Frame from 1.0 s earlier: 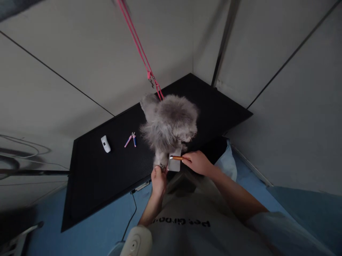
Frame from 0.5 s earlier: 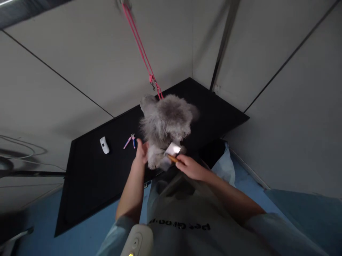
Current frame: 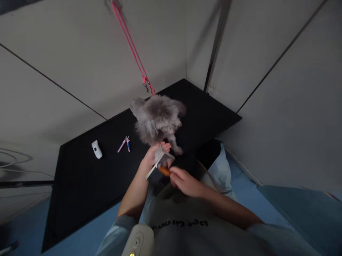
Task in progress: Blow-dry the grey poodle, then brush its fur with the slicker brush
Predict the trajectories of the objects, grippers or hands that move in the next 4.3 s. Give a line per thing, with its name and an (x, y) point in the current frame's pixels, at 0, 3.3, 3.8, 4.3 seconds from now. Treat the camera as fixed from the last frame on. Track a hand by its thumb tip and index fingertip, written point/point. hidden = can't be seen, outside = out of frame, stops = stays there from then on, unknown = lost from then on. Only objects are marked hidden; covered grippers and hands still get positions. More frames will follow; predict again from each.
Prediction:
slicker brush with orange handle: (161, 168) (153, 163) (138, 152) (128, 130)
grey poodle: (158, 122) (117, 127) (102, 117) (70, 95)
left hand: (161, 142)/(163, 143) (104, 144)/(121, 156) unknown
right hand: (170, 177)/(169, 180) (139, 174)/(149, 185) (134, 152)/(138, 159) (130, 152)/(131, 154)

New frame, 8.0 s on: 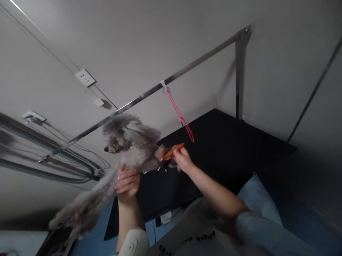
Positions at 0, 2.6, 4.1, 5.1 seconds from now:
slicker brush with orange handle: hidden (184, 161) (184, 184) (188, 180)
grey poodle: (136, 153) hidden (180, 153) (180, 152)

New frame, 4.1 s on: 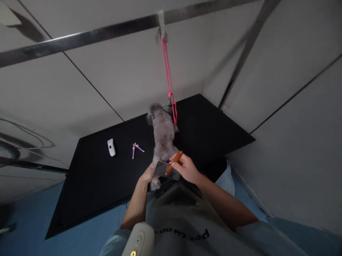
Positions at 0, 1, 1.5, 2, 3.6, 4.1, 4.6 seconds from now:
slicker brush with orange handle: (168, 169) (171, 164) (172, 162) (170, 183) (168, 168) (174, 186) (174, 160)
left hand: (165, 166)/(167, 163) (164, 158)/(163, 163) (166, 158)/(165, 160) (167, 159)/(165, 163) (172, 151)/(178, 161) (173, 153)/(179, 159) unknown
right hand: (176, 156)/(176, 154) (175, 168)/(169, 166) (176, 178)/(174, 172) (165, 185)/(167, 185) (164, 176)/(166, 179) (172, 187)/(174, 191) (177, 172)/(176, 177)

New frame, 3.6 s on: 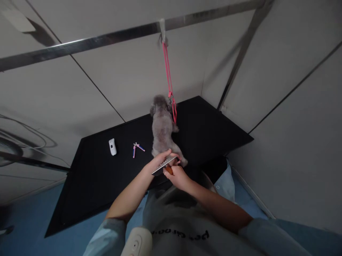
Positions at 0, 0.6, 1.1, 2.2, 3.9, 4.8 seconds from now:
slicker brush with orange handle: (167, 166) (173, 184) (173, 158) (174, 154) (172, 159) (174, 164)
grey poodle: (162, 130) (164, 130) hidden (165, 124) stops
right hand: (164, 173)/(165, 176) (171, 184)/(173, 189) (176, 170)/(175, 175) (179, 162)/(180, 166) (173, 168)/(173, 170) (171, 171)/(174, 174)

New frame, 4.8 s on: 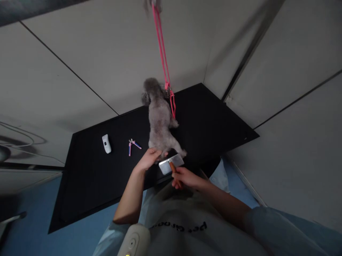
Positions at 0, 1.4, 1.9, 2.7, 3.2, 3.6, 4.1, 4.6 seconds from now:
slicker brush with orange handle: (172, 166) (177, 143) (187, 165) (153, 149) (153, 143) (156, 134) (154, 142) (151, 149)
grey poodle: (160, 119) (161, 117) (158, 116) (155, 116) (154, 116) (154, 112) stops
left hand: (163, 150)/(162, 154) (158, 144)/(159, 144) (162, 148)/(164, 144) (139, 140)/(144, 139) (140, 142)/(142, 141) (139, 140)/(144, 139) (138, 140)/(144, 138) (138, 142)/(143, 141)
right hand: (169, 175)/(172, 177) (179, 141)/(180, 142) (185, 156)/(186, 158) (162, 133)/(162, 134) (158, 133)/(159, 133) (162, 129)/(162, 130) (162, 133)/(162, 131) (156, 133)/(156, 132)

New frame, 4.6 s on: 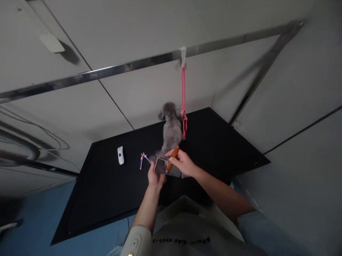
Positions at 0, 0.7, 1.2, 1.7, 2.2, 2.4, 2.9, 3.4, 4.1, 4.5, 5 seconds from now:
slicker brush with orange handle: (167, 165) (179, 157) (173, 166) (174, 160) (183, 151) (177, 157) (171, 168) (183, 150) (168, 166) (184, 158) (178, 160)
grey poodle: (172, 134) (173, 134) (171, 134) (173, 134) (174, 133) (172, 133) (172, 133) (172, 134) (169, 133) (170, 131) (167, 146)
left hand: (154, 158)/(158, 157) (158, 160)/(162, 159) (154, 162)/(157, 160) (155, 163)/(158, 161) (155, 163)/(159, 161) (156, 164)/(158, 162) (159, 163)/(161, 161) (161, 165)/(161, 163) (161, 163)/(160, 162) (158, 157)/(161, 159) (153, 173)/(155, 169)
right hand: (173, 152)/(172, 150) (182, 155)/(181, 153) (183, 154)/(182, 154) (181, 155)/(181, 154) (185, 152)/(184, 151) (183, 154)/(182, 152) (180, 157)/(180, 155) (183, 154)/(183, 151) (178, 154)/(177, 153) (187, 153)/(187, 154) (185, 151)/(185, 154)

